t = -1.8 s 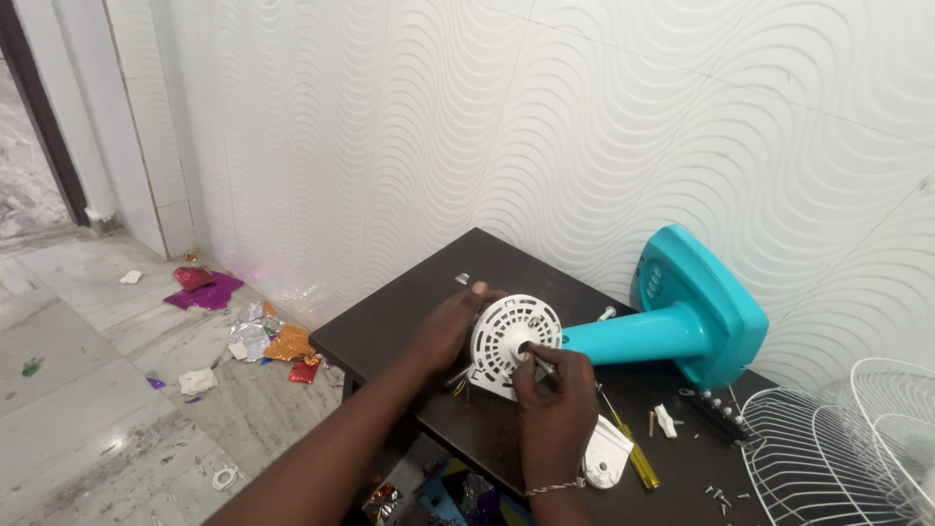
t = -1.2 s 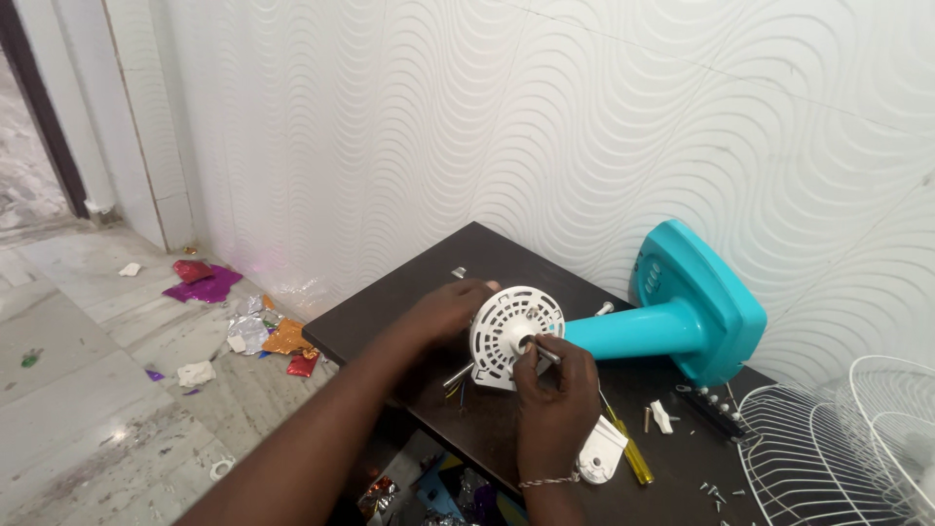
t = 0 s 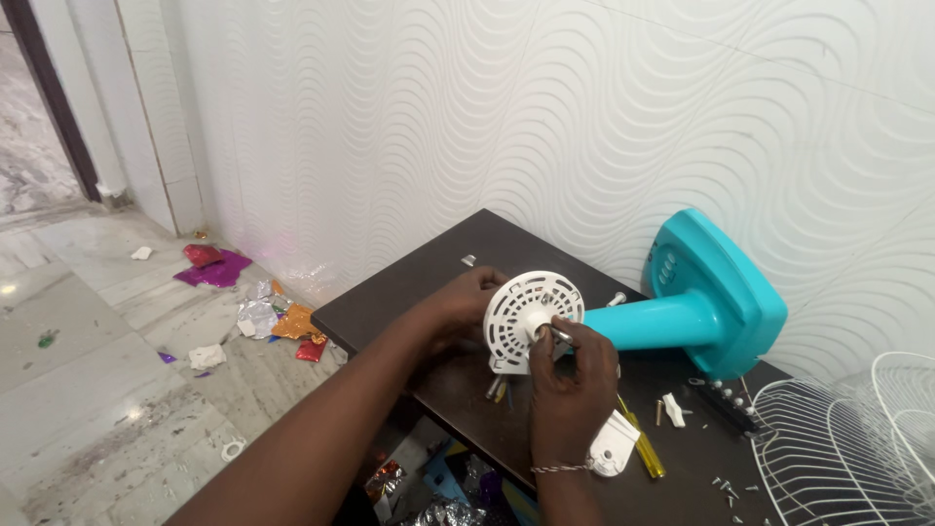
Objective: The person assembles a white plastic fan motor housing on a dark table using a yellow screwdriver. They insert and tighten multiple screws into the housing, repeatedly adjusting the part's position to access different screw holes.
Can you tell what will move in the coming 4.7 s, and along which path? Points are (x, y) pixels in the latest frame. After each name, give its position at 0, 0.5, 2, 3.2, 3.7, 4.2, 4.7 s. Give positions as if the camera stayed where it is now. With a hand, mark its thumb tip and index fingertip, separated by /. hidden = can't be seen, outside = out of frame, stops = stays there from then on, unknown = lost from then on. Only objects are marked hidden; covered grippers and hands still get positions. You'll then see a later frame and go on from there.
left hand: (517, 295)/(512, 293) (507, 286)/(534, 307) (526, 311)/(524, 308) (514, 311)/(512, 305) stops
right hand: (541, 336)/(555, 329) (531, 336)/(544, 328) (516, 340)/(551, 327) (538, 345)/(567, 314) (537, 341)/(549, 330) (542, 341)/(556, 335) (556, 339)/(557, 339)

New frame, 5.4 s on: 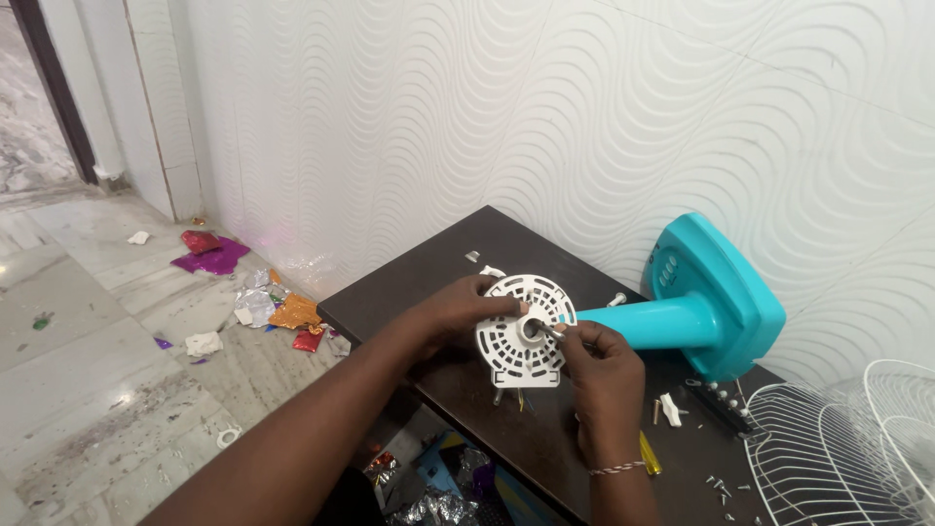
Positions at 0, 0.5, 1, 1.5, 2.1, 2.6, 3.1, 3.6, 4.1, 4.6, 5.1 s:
right hand: (558, 329)/(565, 327) (554, 335)/(563, 332) (575, 355)/(587, 358) (574, 353)/(587, 354) (530, 301)/(549, 291) (539, 299)/(544, 297) (539, 295)/(550, 290) (542, 299)/(559, 287) (551, 300)/(569, 284) (543, 311)/(550, 284) (540, 311)/(562, 296)

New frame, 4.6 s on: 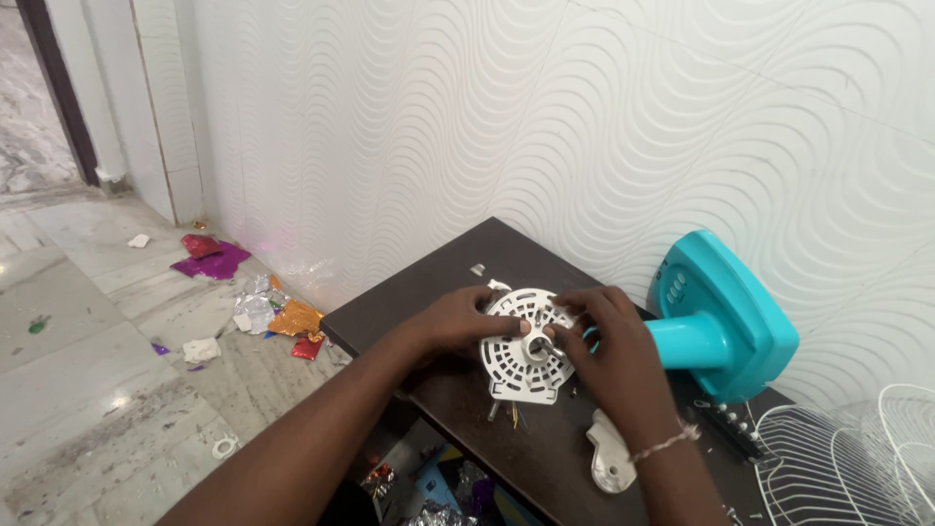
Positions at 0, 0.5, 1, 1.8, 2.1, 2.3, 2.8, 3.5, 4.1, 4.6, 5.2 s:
right hand: (550, 333)/(558, 304) (547, 332)/(569, 315) (546, 330)/(566, 316) (543, 333)/(565, 318) (547, 337)/(572, 320) (566, 333)/(583, 318) (544, 328)/(552, 312) (536, 328)/(546, 317) (549, 325)/(556, 315) stops

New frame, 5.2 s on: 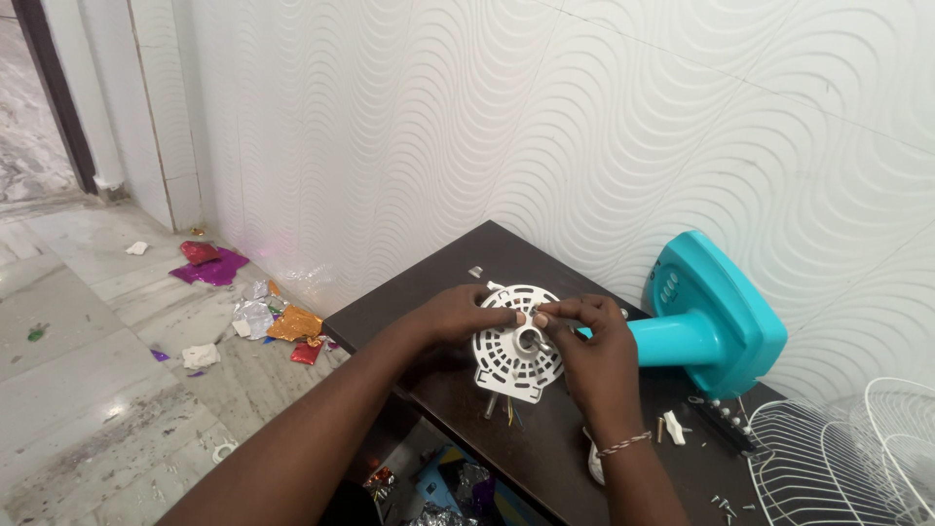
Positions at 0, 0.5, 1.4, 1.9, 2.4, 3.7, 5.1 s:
yellow screwdriver: (641, 453) (641, 453) (641, 453) (641, 453) (641, 453) (680, 422) (579, 343)
right hand: (541, 319)/(546, 310) (533, 308)/(535, 320) (531, 309)/(551, 315) (529, 315)/(545, 316) (616, 336)/(614, 330) (696, 401)/(713, 386) (577, 343)/(584, 327)

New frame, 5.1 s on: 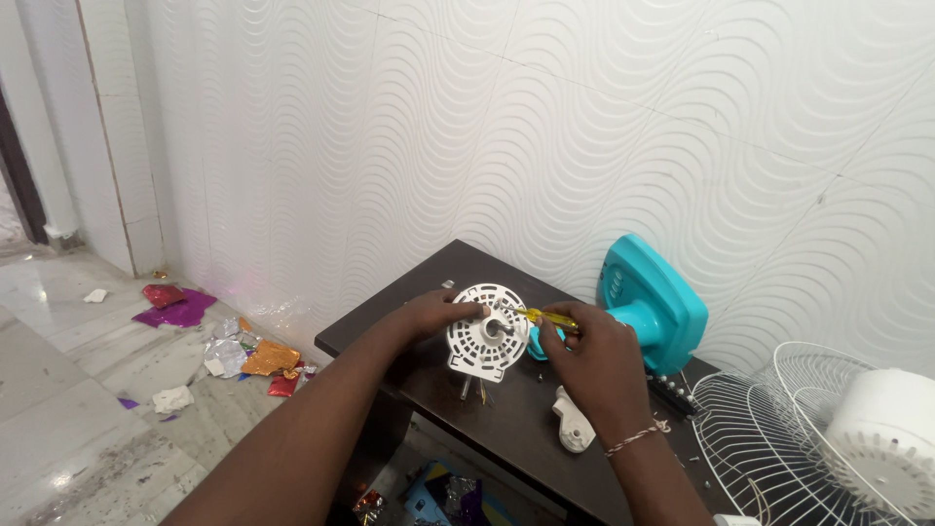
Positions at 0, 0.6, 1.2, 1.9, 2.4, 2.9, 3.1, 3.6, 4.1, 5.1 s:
yellow screwdriver: (544, 317) (536, 305) (529, 296) (535, 288) (541, 296) (539, 303) (537, 296) (528, 303) (526, 303) hidden
right hand: (542, 323)/(546, 311) (527, 301)/(541, 300) (522, 300)/(535, 290) (524, 293)/(546, 284) (522, 296)/(546, 299) (533, 310)/(548, 297) (527, 301)/(538, 296) (530, 296)/(556, 312) (520, 311)/(538, 313) (519, 300)/(542, 307)

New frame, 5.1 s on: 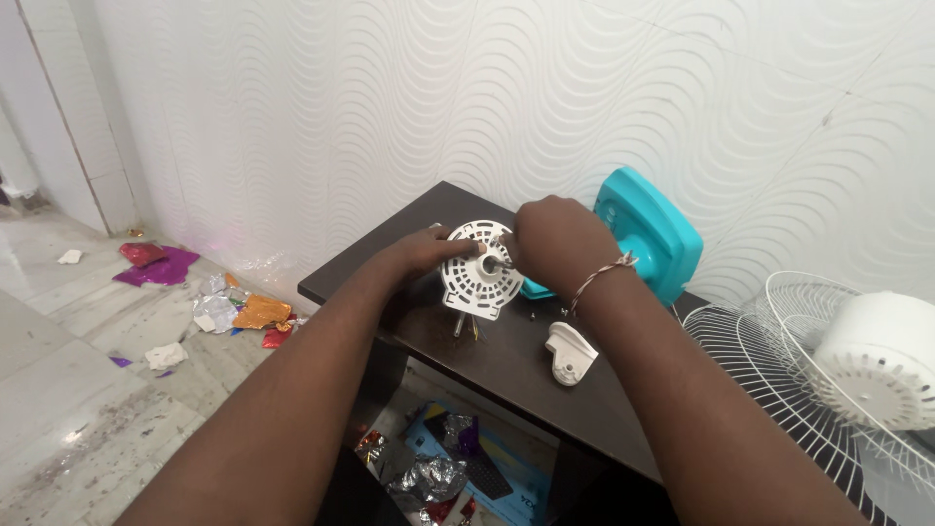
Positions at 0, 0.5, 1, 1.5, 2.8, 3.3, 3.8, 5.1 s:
yellow screwdriver: hidden hidden (515, 246) (523, 248) (618, 361) (562, 247) (526, 244) (520, 229)
left hand: (476, 250)/(459, 244) (481, 257)/(463, 250) (481, 255)/(465, 247) (485, 258)/(462, 245) (468, 256)/(463, 257) stops
right hand: (508, 241)/(532, 248) (514, 236)/(536, 242) (522, 253)/(538, 256) (524, 248)/(547, 259) (617, 372)/(628, 354) (516, 280)/(538, 258) (492, 263)/(503, 249) (514, 238)/(522, 216)

